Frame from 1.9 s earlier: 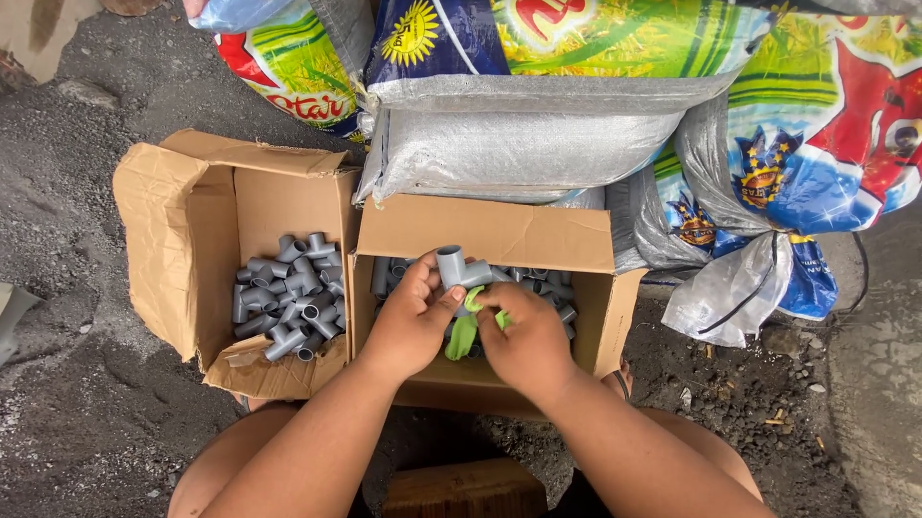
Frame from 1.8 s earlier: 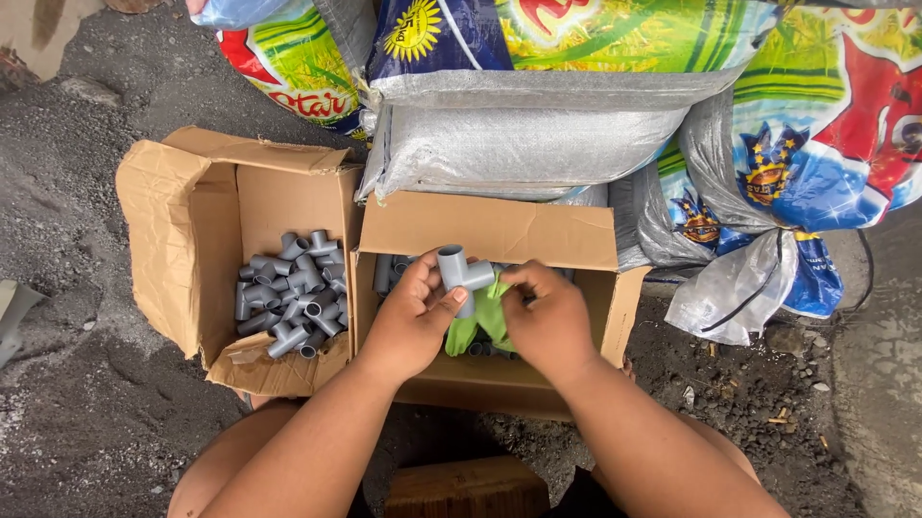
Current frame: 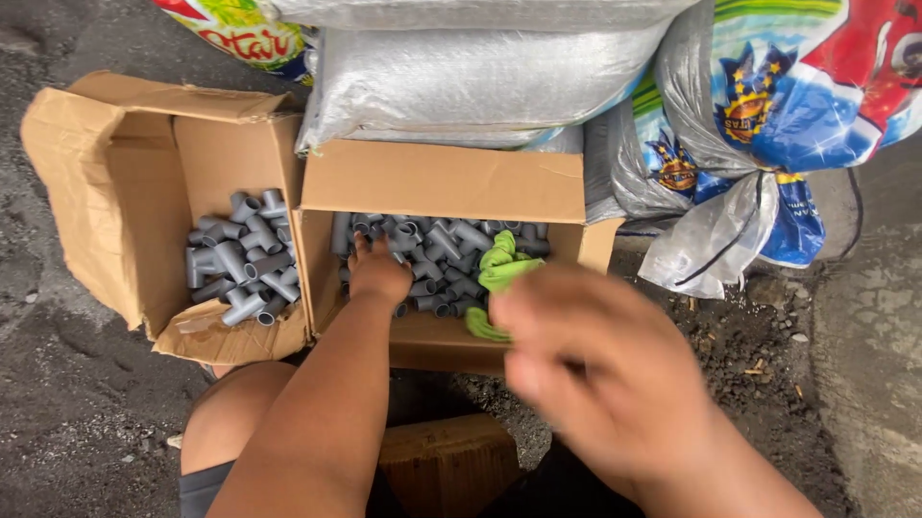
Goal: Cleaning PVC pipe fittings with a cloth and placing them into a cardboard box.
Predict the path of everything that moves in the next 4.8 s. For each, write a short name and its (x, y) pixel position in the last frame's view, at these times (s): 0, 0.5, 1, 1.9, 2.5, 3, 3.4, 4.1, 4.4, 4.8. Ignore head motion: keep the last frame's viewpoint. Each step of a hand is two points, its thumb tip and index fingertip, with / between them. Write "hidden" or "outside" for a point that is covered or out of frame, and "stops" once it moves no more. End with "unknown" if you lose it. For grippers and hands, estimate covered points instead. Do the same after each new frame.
green cloth: (500, 279) (500, 279) (500, 279) (503, 276) (476, 300) (418, 300) (437, 281) (430, 265) (422, 263) (422, 261)
gray PVC tee fitting: hidden hidden hidden (391, 295) (383, 247) (422, 231) (429, 220) (428, 213) (446, 235) (444, 229)
left hand: (405, 265)/(381, 240) (396, 259)/(384, 249) (389, 263)/(382, 256) (401, 294)/(390, 286) (381, 260)/(364, 240) (406, 244)/(414, 226) (430, 248)/(416, 226) (408, 228)/(414, 234) (393, 230)/(419, 266) (396, 224)/(414, 243)

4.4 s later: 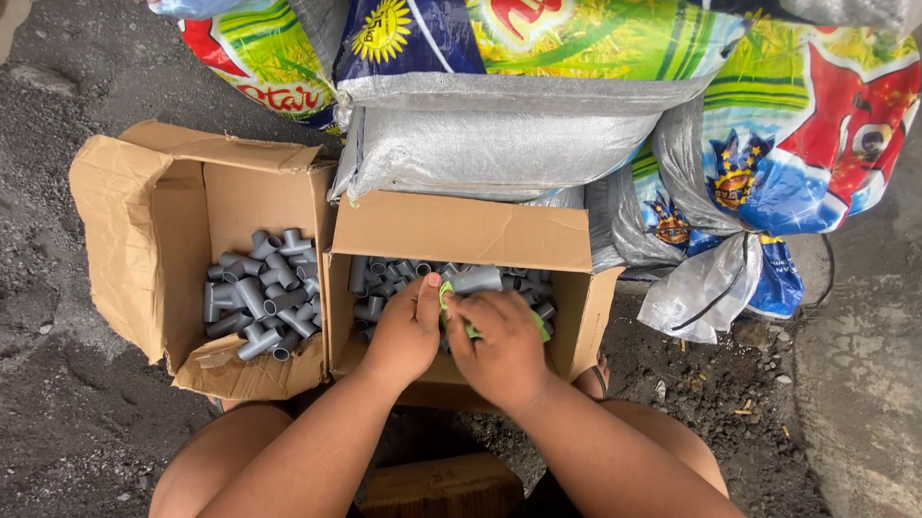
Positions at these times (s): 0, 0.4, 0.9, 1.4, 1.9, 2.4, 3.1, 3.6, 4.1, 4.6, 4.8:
green cloth: (458, 308) (456, 306) (466, 306) (462, 326) (457, 337) (462, 319) (449, 328) (451, 323) (455, 328) (445, 321) (454, 316)
gray PVC tee fitting: (473, 281) (470, 275) (451, 274) (447, 291) (471, 293) (445, 281) (437, 282) (450, 296) (448, 299) (449, 274) (446, 272)
left hand: (426, 275)/(446, 307) (430, 270)/(439, 285) (419, 268)/(442, 311) (414, 269)/(444, 309) (461, 297)/(463, 285) (441, 280)/(437, 287) (444, 286)/(441, 259) (440, 281)/(451, 267) (438, 280)/(452, 272) (429, 275)/(445, 253) (437, 279)/(445, 249)
right hand: (452, 309)/(449, 305) (453, 304)/(450, 306) (491, 274)/(492, 273) (476, 292)/(452, 276) (464, 308)/(472, 291) (450, 316)/(455, 293) (464, 313)/(460, 274) (459, 295)/(451, 277) (456, 300)/(447, 285) (446, 307)/(451, 311) (472, 279)/(478, 284)

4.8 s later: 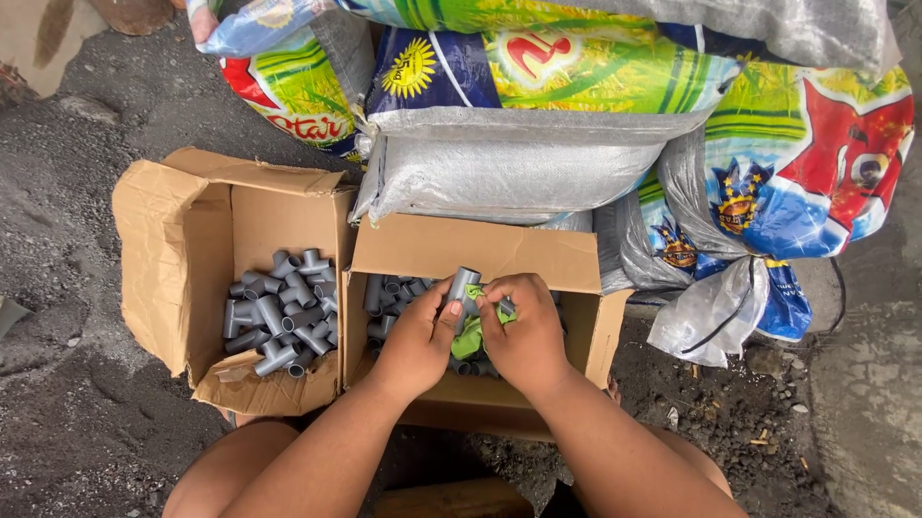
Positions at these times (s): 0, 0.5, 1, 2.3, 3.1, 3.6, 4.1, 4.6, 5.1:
green cloth: (470, 332) (465, 327) (471, 337) (478, 335) (474, 333) (475, 335) (481, 339) (473, 344) (493, 328)
right hand: (487, 298)/(493, 303) (466, 320)/(471, 331) (478, 306)/(467, 292) (489, 303)/(488, 297) (474, 318)/(481, 287) (476, 330)/(479, 259) (483, 320)/(489, 253) (478, 316)/(475, 272) (508, 288)/(507, 268)

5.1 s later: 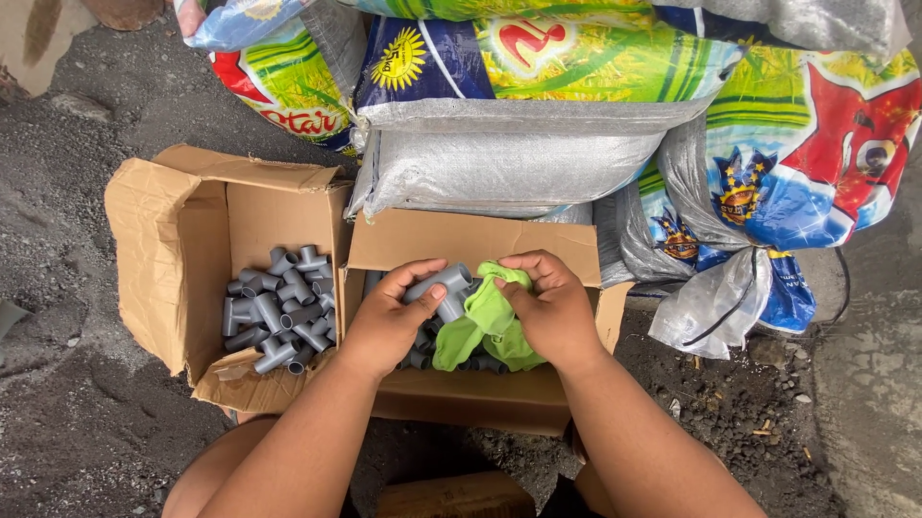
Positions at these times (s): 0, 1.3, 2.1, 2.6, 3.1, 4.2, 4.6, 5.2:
green cloth: (488, 322) (460, 337) (449, 339) (459, 336) (457, 342) (467, 338) (466, 339) (460, 330)
gray PVC tee fitting: (441, 289) (449, 289) (445, 288) (448, 289) (462, 292) (464, 292) (463, 292) (453, 284)
left hand: (441, 289)/(446, 265) (450, 297)/(450, 275) (439, 298)/(436, 275) (451, 306)/(425, 286) (447, 288)/(450, 290) (463, 305)/(463, 282) (461, 302)/(457, 279) (451, 295)/(451, 269)
right hand: (504, 282)/(502, 261) (475, 298)/(473, 278) (471, 310)/(457, 298) (487, 306)/(476, 292) (478, 300)/(473, 289) (492, 298)/(484, 285) (490, 305)/(477, 286) (475, 311)/(460, 294)

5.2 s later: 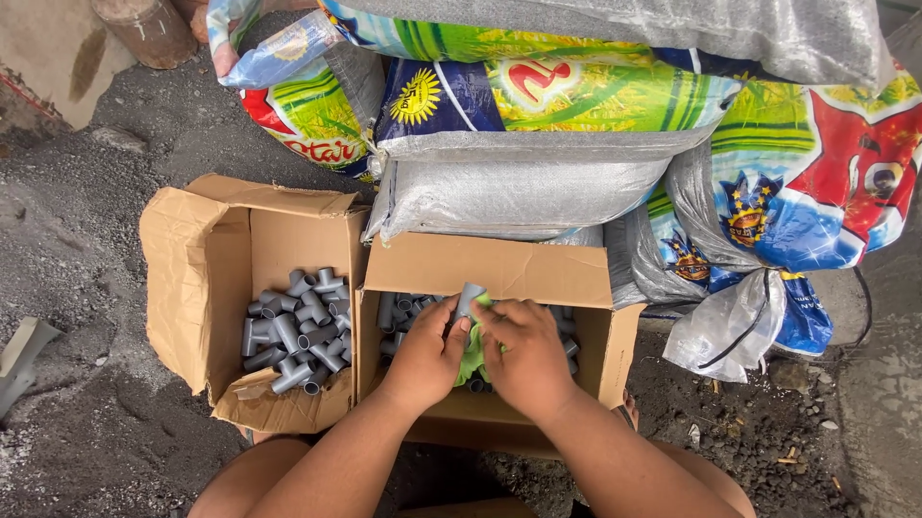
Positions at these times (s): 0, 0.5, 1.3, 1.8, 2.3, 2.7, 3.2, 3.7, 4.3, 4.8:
right hand: (488, 331)/(473, 315) (492, 322)/(486, 304) (480, 335)/(470, 320) (473, 337)/(464, 318) (485, 322)/(479, 304) (491, 320)/(487, 305) (475, 339)/(474, 327) (500, 317)/(503, 311) (480, 336)/(478, 327) (496, 317)/(494, 307)

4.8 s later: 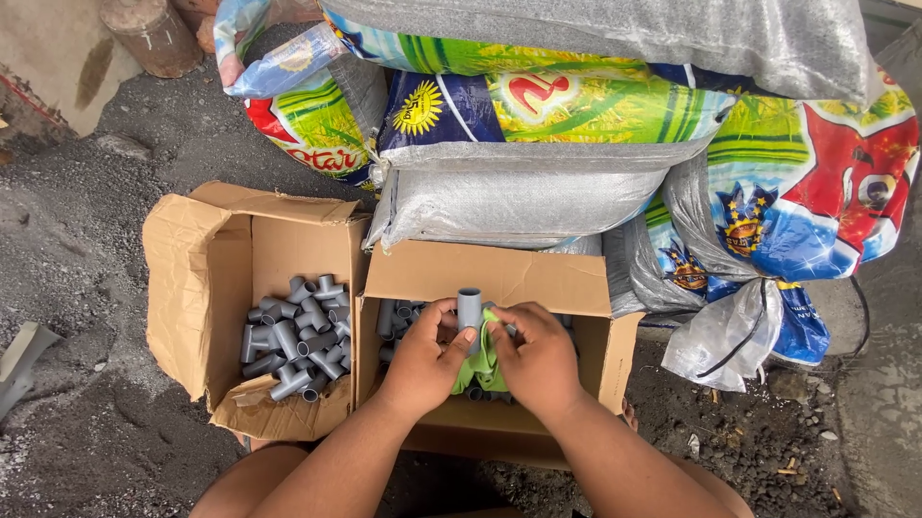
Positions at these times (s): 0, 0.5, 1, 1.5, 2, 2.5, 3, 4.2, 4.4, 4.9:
green cloth: (480, 361) (482, 362) (473, 364) (475, 354) (478, 381) (447, 371) (456, 369) (579, 378) (580, 374) (592, 373)
gray PVC tee fitting: (470, 317) (472, 319) (474, 315) (464, 324) (450, 335) (432, 351) (415, 351) (291, 345) stops
left hand: (465, 330)/(461, 307) (470, 335)/(464, 310) (467, 331)/(464, 305) (463, 342)/(456, 309) (443, 353)/(438, 324) (430, 366)/(426, 359) (414, 371)/(394, 349) (465, 377)/(451, 354) (486, 381)/(476, 352) (502, 360)/(512, 333)
right hand: (494, 323)/(493, 313) (495, 323)/(491, 309) (482, 332)/(474, 319) (495, 322)/(488, 311) (453, 357)/(443, 346) (458, 339)/(448, 327) (467, 333)/(458, 324) (613, 369)/(606, 336) (635, 370)/(620, 346) (646, 392)/(626, 378)

